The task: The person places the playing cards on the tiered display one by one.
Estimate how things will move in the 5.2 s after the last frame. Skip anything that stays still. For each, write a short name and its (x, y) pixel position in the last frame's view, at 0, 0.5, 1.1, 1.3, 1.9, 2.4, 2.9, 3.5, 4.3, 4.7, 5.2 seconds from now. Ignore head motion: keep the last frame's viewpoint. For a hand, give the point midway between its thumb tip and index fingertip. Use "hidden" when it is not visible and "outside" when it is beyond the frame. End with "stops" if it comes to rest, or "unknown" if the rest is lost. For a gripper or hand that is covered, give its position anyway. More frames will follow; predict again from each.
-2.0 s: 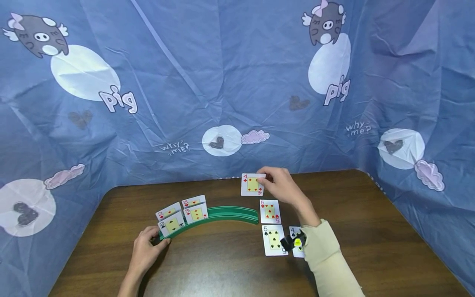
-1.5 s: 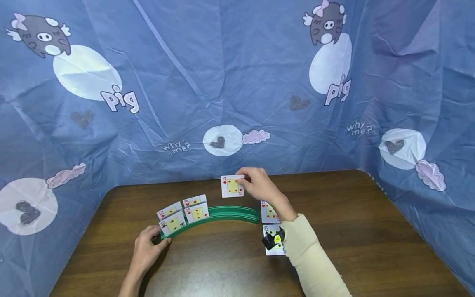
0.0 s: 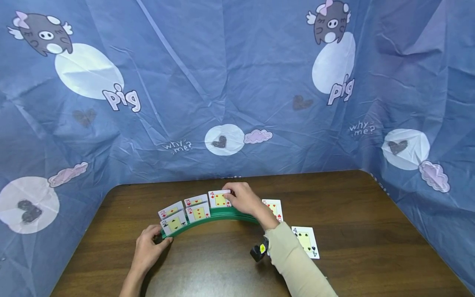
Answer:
right hand: (221, 191) (222, 191) (245, 188) (256, 193) (274, 206) (284, 214) (292, 218) (298, 229) (294, 242) stops

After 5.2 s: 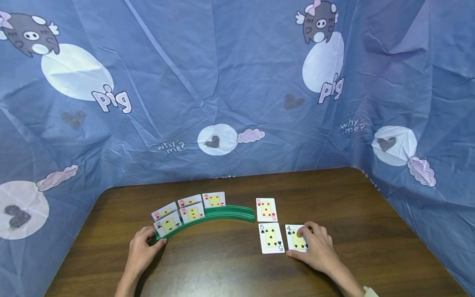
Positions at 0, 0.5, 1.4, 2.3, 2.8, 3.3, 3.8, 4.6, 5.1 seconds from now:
four of spades playing card: (298, 238) (298, 239) (306, 239) (296, 220) (273, 206) (248, 202) (229, 201) (218, 205) (216, 209)
right hand: (288, 240) (288, 231) (299, 226) (296, 213) (275, 199) (249, 193) (231, 191) (220, 197) (219, 199)

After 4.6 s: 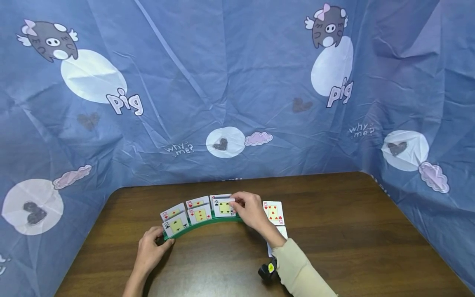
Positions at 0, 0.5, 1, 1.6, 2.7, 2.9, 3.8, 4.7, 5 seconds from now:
right hand: (228, 198) (226, 201) (226, 200) (226, 202) (251, 191) (259, 192) (267, 206) (263, 210) (263, 212)

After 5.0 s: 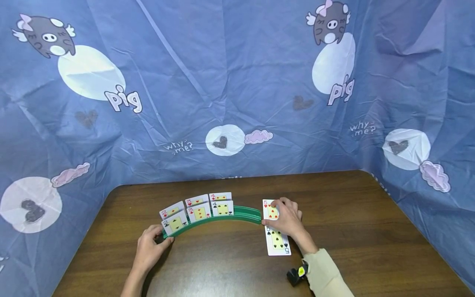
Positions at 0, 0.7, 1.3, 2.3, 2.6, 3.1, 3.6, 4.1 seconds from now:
five of hearts playing card: (272, 211) (272, 210) (273, 210) (278, 209) (279, 208) (279, 200) (268, 188) (251, 191)
right hand: (263, 210) (263, 210) (262, 208) (271, 200) (277, 199) (278, 192) (268, 181) (252, 182)

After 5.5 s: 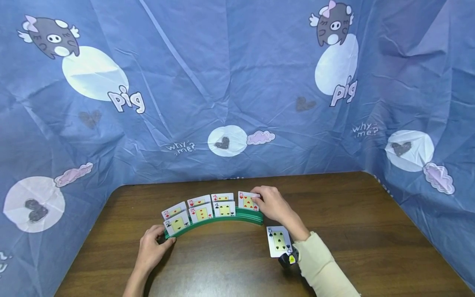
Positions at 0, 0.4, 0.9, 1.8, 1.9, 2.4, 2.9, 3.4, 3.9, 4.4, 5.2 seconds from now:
right hand: (248, 194) (248, 195) (253, 193) (270, 214) (270, 215) (273, 224) (276, 231) (271, 237) stops

